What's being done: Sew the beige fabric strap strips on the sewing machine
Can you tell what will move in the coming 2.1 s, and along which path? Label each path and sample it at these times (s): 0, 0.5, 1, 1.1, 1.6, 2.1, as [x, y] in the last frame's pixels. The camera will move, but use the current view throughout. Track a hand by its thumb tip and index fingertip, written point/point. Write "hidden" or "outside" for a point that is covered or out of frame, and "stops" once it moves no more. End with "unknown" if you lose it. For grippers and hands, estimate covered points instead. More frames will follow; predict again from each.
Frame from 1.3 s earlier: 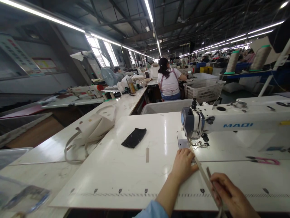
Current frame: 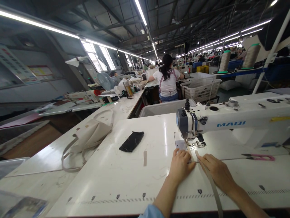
beige fabric strap: [214, 189] [209, 190] [206, 187] stops
left hand: [195, 163]/[192, 161] [188, 157]/[192, 152] stops
right hand: [204, 165]/[197, 158] [197, 161]/[192, 158] [193, 155]/[189, 152] [193, 155]/[188, 151] [191, 157]/[190, 157] [193, 157]/[190, 157]

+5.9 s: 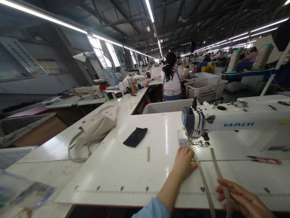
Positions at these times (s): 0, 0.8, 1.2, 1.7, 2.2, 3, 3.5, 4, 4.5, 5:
beige fabric strap: [206, 188] [206, 187] [206, 183] [205, 178] [203, 174] [197, 158] hidden hidden hidden hidden
beige fabric strap: [225, 191] [218, 192] [216, 190] [212, 190] [214, 193] [217, 190] [215, 188] [214, 187] [206, 188] [207, 187]
left hand: [198, 162]/[197, 155] [198, 161]/[196, 155] [199, 160]/[197, 155] [198, 160]/[197, 154] [199, 159]/[197, 155] [199, 158]/[197, 155] [200, 163]/[196, 157] [192, 155]/[196, 149] stops
right hand: [232, 190]/[218, 184] [209, 170]/[205, 164] [208, 164]/[203, 157] [206, 164]/[203, 158] [210, 165]/[209, 163] [208, 165]/[204, 160] [207, 167]/[203, 160] [205, 164]/[201, 158] [199, 157]/[194, 154] [197, 155]/[194, 151]

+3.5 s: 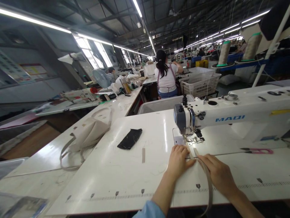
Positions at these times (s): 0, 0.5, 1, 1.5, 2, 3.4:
beige fabric strap: [210, 185] [209, 184] [202, 185] [202, 185] [199, 174] [201, 177]
left hand: [195, 161]/[191, 155] [186, 154]/[190, 147] [186, 153]/[191, 148] [186, 153]/[190, 146] [186, 159]/[189, 153] [186, 161]/[189, 155]
right hand: [202, 164]/[198, 158] [199, 162]/[195, 156] [193, 155]/[189, 152] [192, 153]/[189, 149] [189, 158]/[188, 158] [188, 160]/[190, 160]

